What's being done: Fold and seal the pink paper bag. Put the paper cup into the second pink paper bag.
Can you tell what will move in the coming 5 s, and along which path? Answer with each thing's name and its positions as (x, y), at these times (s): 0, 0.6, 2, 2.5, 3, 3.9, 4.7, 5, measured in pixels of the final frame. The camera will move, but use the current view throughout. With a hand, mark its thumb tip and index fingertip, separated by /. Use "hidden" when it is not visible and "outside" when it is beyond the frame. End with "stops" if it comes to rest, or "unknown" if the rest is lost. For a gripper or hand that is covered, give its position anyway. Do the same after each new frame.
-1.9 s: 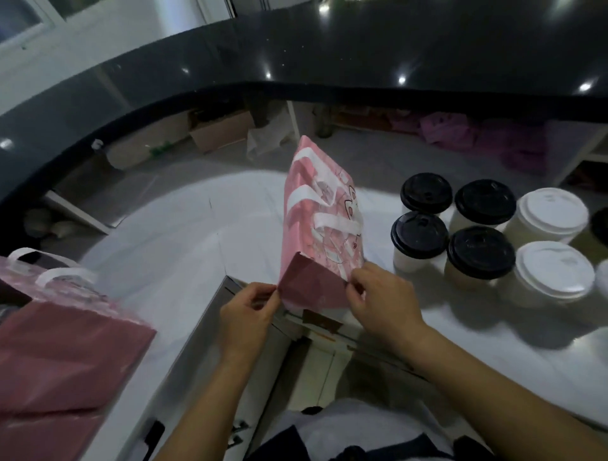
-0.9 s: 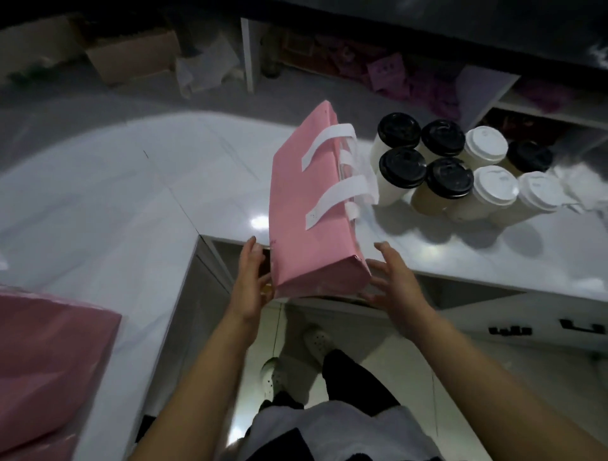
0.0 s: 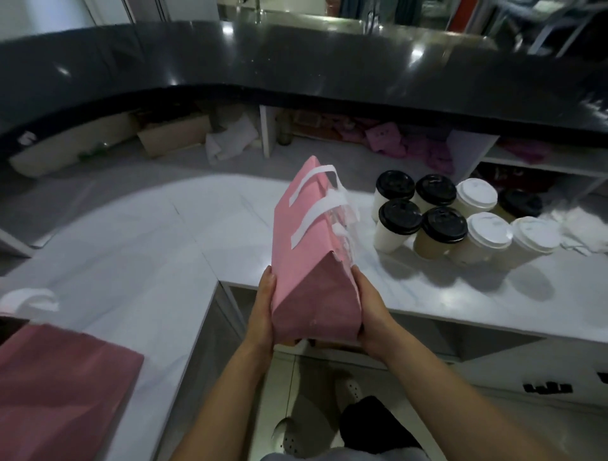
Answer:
pink paper bag with white handles: (315, 255) (417, 95) (464, 43) (462, 37) stops
pink paper bag with white handles: (62, 390) (62, 390) (62, 390) (62, 390) (62, 390) (62, 390) (62, 390) outside
left hand: (278, 269)/(291, 266) (369, 115)/(383, 120) (423, 63)/(428, 61) (423, 60)/(423, 61) (447, 85)/(421, 44) outside outside outside
right hand: (350, 264)/(326, 273) (455, 118)/(445, 104) (495, 69)/(490, 78) (491, 69)/(490, 74) (500, 87)/(513, 51) (152, 311)/(138, 286) outside outside

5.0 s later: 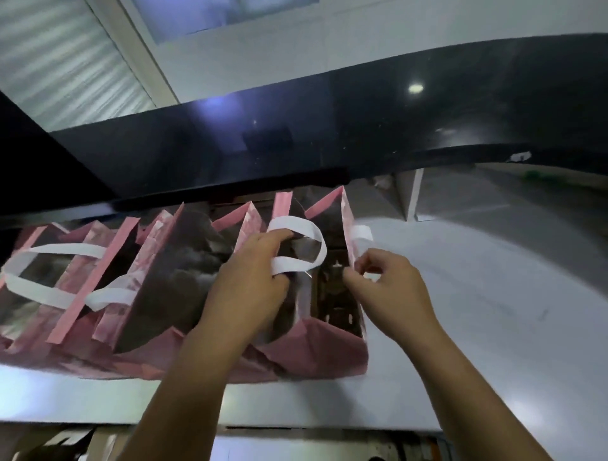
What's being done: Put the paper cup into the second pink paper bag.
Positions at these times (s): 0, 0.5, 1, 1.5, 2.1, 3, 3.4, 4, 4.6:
pink paper bag with white handles: (318, 290) (415, 341) outside outside outside outside outside outside outside
left hand: (282, 269)/(295, 228) (370, 311)/(383, 266) outside outside outside unknown
right hand: (345, 270)/(354, 283) (494, 363)/(474, 374) unknown

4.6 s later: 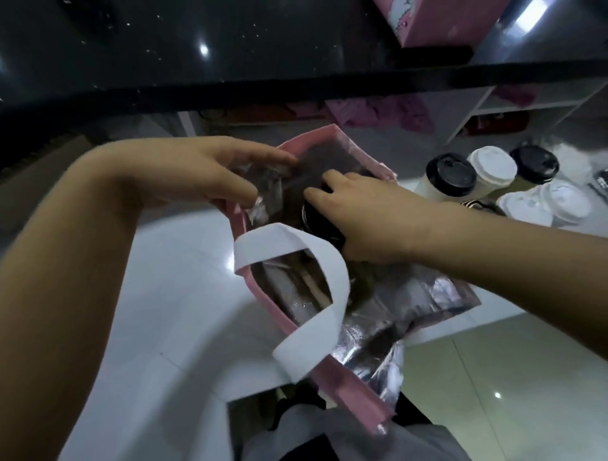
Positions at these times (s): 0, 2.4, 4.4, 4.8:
pink paper bag with white handles: (337, 285) (348, 283) (421, 262) (425, 311)
white paper cup with black lid: (325, 221) (312, 257) (316, 251) (316, 251)
white paper cup with black lid: (432, 231) (432, 231) hidden (542, 261)
left hand: (255, 209)/(304, 164) (247, 199)/(284, 147) (511, 352)/(413, 285) (515, 362)/(396, 285)
right hand: (328, 234)/(308, 194) (327, 253)/(305, 232) unknown

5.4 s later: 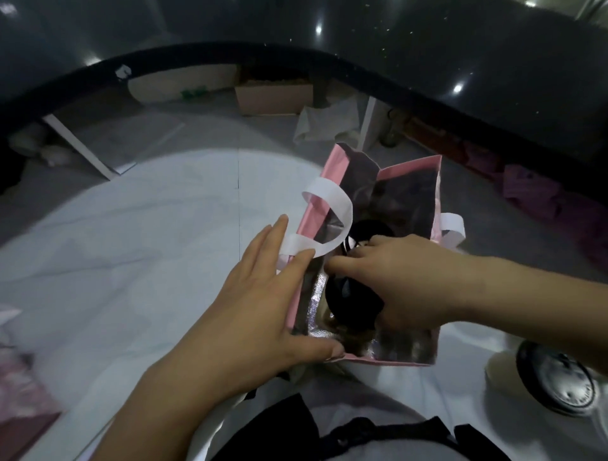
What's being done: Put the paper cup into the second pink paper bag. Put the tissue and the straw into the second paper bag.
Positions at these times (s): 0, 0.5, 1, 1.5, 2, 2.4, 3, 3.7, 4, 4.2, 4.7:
pink paper bag with white handles: (371, 261) (376, 260) (390, 263) (386, 266) hidden hidden hidden hidden hidden hidden hidden
white paper cup with black lid: (353, 299) (346, 307) (345, 308) (359, 298) (359, 298) hidden hidden hidden hidden hidden hidden
left hand: (350, 361)/(326, 236) (340, 350)/(312, 225) (354, 341)/(344, 223) (378, 326)/(417, 207) outside outside outside outside outside outside outside
right hand: (369, 310)/(321, 264) (353, 307)/(315, 278) (348, 312)/(317, 278) (490, 258)/(495, 221) outside outside outside outside outside outside outside

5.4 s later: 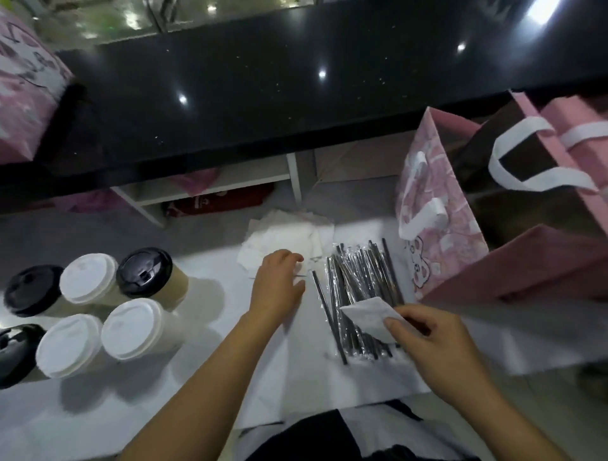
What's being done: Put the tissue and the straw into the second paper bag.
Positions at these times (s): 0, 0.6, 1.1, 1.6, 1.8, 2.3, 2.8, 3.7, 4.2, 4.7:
white tissues: (375, 317) (369, 336) (322, 300) (331, 306) (330, 311) (272, 335) (272, 323) (291, 311) (293, 306) (308, 296)
pair of wrapped black straws: (353, 285) (353, 285) hidden hidden hidden (358, 292) (355, 289) (311, 296) (311, 302) (324, 300)
left hand: (299, 282)/(300, 261) (285, 253)/(288, 253) (300, 285)/(320, 277) (311, 301)/(313, 290) (314, 315)/(309, 304) (264, 327)/(270, 322) (266, 317)/(269, 312) (294, 295)/(293, 290) (296, 295)/(294, 287) (311, 287)/(305, 279)
right hand: (385, 318)/(377, 320) (384, 334)/(378, 332) (349, 294)/(337, 289) (347, 293)/(340, 293) (345, 303)/(338, 296) (356, 314)/(362, 310) (363, 308)/(359, 300) (317, 307)/(311, 299) (317, 307)/(312, 303) (336, 307)/(333, 319)

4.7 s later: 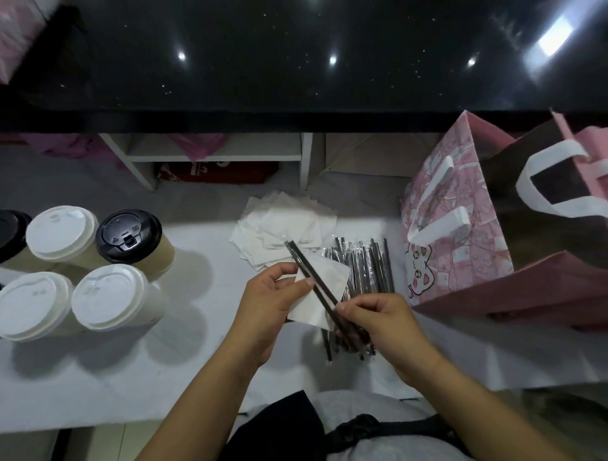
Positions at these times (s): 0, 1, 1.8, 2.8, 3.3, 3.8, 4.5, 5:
white tissues: (316, 290) (316, 300) (328, 325) outside outside outside outside hidden
pair of wrapped black straws: (323, 295) (316, 306) (320, 336) outside outside outside outside hidden
left hand: (315, 280)/(310, 270) (311, 291)/(313, 273) (316, 325)/(316, 320) outside unknown
right hand: (337, 304)/(333, 316) (326, 326)/(324, 309) (327, 354)/(317, 336) outside outside outside outside outside

